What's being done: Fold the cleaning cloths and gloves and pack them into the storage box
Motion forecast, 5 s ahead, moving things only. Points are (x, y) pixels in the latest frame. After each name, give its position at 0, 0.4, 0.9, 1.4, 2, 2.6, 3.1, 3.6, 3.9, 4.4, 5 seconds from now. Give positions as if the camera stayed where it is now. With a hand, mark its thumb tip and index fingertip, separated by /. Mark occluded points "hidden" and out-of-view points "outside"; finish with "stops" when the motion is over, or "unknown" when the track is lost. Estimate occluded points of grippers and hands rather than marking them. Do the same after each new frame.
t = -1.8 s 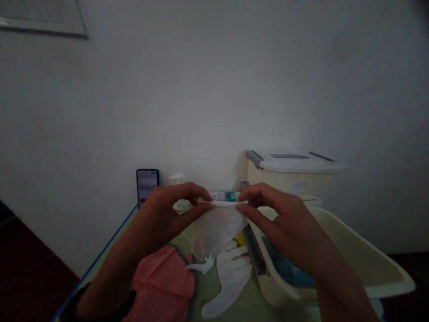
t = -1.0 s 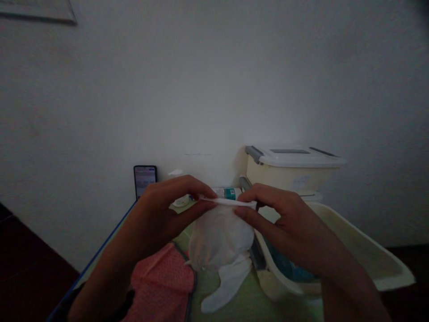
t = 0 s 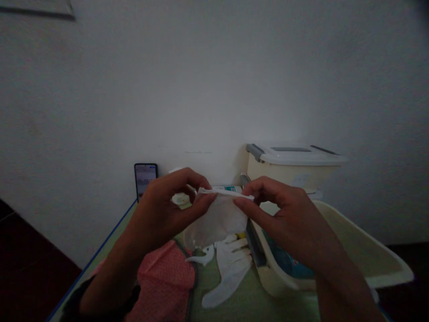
white disposable glove: (218, 220) (222, 221) (223, 219) (219, 223) (215, 223) (207, 230) (216, 256) (233, 244) (233, 232) (238, 220) (242, 211)
left hand: (211, 196)/(207, 195) (225, 200)/(227, 199) (220, 207)/(225, 205) (221, 202)/(227, 200) (211, 203)/(220, 194) (206, 209)/(209, 205) (216, 216)/(222, 213) (245, 241)/(247, 214) (251, 247)/(249, 219) (249, 246)/(243, 209) (237, 217)/(238, 215)
right hand: (237, 200)/(242, 204) (234, 197)/(224, 192) (230, 204)/(221, 203) (229, 201)/(223, 201) (230, 203)/(225, 206) (231, 219)/(227, 209) (231, 219)/(226, 218) (237, 193)/(244, 196) (239, 189)/(248, 192) (254, 178)/(263, 182) (261, 177)/(260, 174)

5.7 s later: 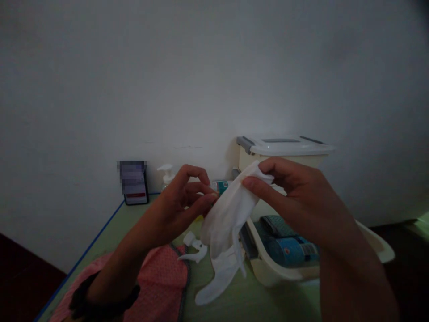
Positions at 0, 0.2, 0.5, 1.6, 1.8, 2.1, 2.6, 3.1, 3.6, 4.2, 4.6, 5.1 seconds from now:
white disposable glove: (229, 212) (232, 213) (231, 210) (217, 222) (218, 220) (214, 217) (222, 215) (214, 236) (214, 219) (216, 214) (225, 212) (226, 210)
left hand: (214, 196)/(209, 188) (220, 214)/(218, 201) (225, 215)/(216, 218) (205, 221)/(209, 222) (199, 230)/(196, 230) (195, 234)/(190, 233) (199, 238)/(196, 239) (225, 237)/(229, 215) (224, 231)/(216, 220) (216, 244)/(221, 240) (212, 265)/(212, 258) (228, 253)/(222, 209)
right hand: (245, 180)/(248, 184) (242, 178)/(246, 175) (240, 181)/(229, 168) (243, 182)/(252, 190) (240, 186)/(251, 185) (241, 183)/(237, 183) (246, 179)/(247, 182) (217, 202)/(214, 200) (224, 188)/(233, 184) (242, 173)/(253, 170) (258, 169)/(270, 168) (252, 168)/(266, 167)

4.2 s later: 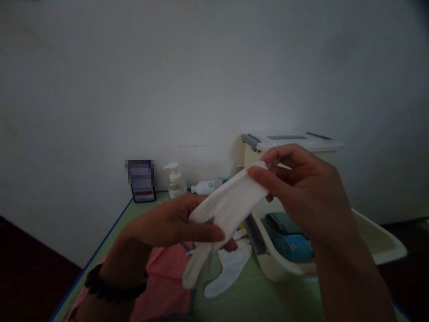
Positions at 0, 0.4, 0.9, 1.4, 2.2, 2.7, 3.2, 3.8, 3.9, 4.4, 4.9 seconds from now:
white disposable glove: (224, 210) (232, 208) (233, 206) (232, 203) (231, 211) (230, 212) (235, 201) (237, 200) (234, 201) (229, 201) (230, 207)
left hand: (225, 239)/(229, 236) (221, 259)/(221, 252) (237, 248)/(229, 205) (220, 229)/(222, 241) (217, 251)/(220, 248) (208, 263)/(211, 258) (238, 246)/(238, 226) (216, 260)/(219, 252) (211, 261)/(212, 253) (206, 249)/(206, 249) (206, 251)/(219, 232)
right hand: (249, 170)/(261, 167) (265, 166)/(277, 165) (260, 165)/(274, 163) (261, 164)/(274, 165) (253, 169)/(263, 168) (257, 167)/(266, 169) (254, 163)/(265, 167) (272, 155)/(283, 157) (270, 157)/(282, 158) (254, 167)/(265, 166) (250, 172)/(260, 172)

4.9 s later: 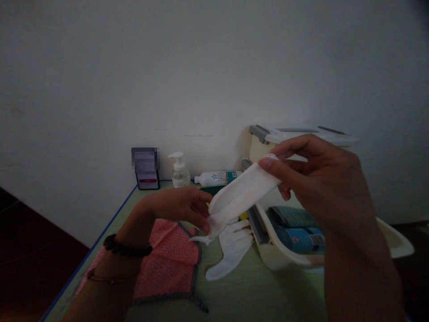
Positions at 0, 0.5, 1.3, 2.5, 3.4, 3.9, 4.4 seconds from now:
white disposable glove: (237, 195) (239, 212) (229, 191) (222, 207) (223, 192) (223, 196) (226, 199)
left hand: (210, 237)/(223, 221) (242, 224)/(252, 191) (233, 189)/(225, 186) (219, 186)/(222, 187) (215, 170)/(214, 163) (216, 173)/(211, 165) (211, 176)/(211, 177)
right hand: (261, 160)/(272, 160) (243, 184)/(247, 175) (237, 184)/(236, 188) (244, 187)/(223, 190) (240, 181)/(236, 178) (244, 175)/(228, 173) (244, 173)/(230, 174)

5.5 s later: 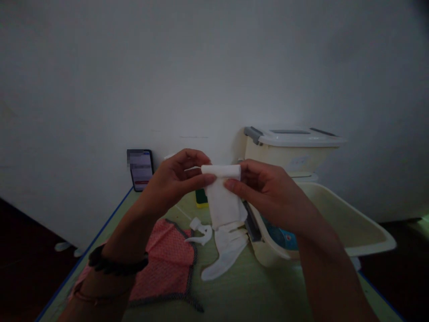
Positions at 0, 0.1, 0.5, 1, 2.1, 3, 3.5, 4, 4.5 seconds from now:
white disposable glove: (224, 196) (223, 195) (206, 200) (199, 238) (206, 226) (207, 222) (205, 224) (206, 226) (202, 225)
left hand: (214, 179)/(207, 165) (215, 183)/(211, 169) (203, 181)/(196, 175) (199, 228)/(192, 228) (188, 231)/(196, 232) (196, 235)/(197, 223) (192, 229)/(197, 218) (191, 226)/(196, 223) (190, 219)/(190, 216)
right hand: (225, 182)/(224, 183) (224, 182)/(224, 184) (206, 190)/(208, 189) (197, 231)/(196, 229) (218, 220)/(214, 217) (211, 229)/(209, 212) (211, 229)/(206, 220) (210, 228)/(210, 226) (208, 233)/(215, 228)

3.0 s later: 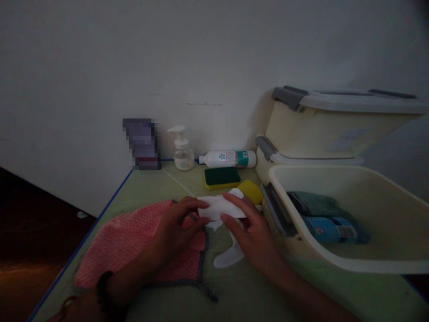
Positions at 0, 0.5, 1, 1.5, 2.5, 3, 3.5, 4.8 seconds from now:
white disposable glove: (220, 207) (217, 209) (218, 211) (214, 211) (209, 209) (210, 215) (208, 214) (207, 221)
left hand: (206, 220)/(208, 208) (202, 214)/(208, 202) (201, 210)/(206, 207) (200, 203)/(200, 200) (196, 200)/(196, 196) (197, 204)/(202, 199) (197, 203)/(200, 200) (194, 200)/(196, 197)
right hand: (224, 215)/(222, 195) (224, 214)/(218, 204) (223, 214)/(223, 212) (222, 220)/(229, 215) (219, 226)/(224, 215) (222, 229)/(228, 222) (219, 232)/(222, 226) (218, 226)/(211, 216)

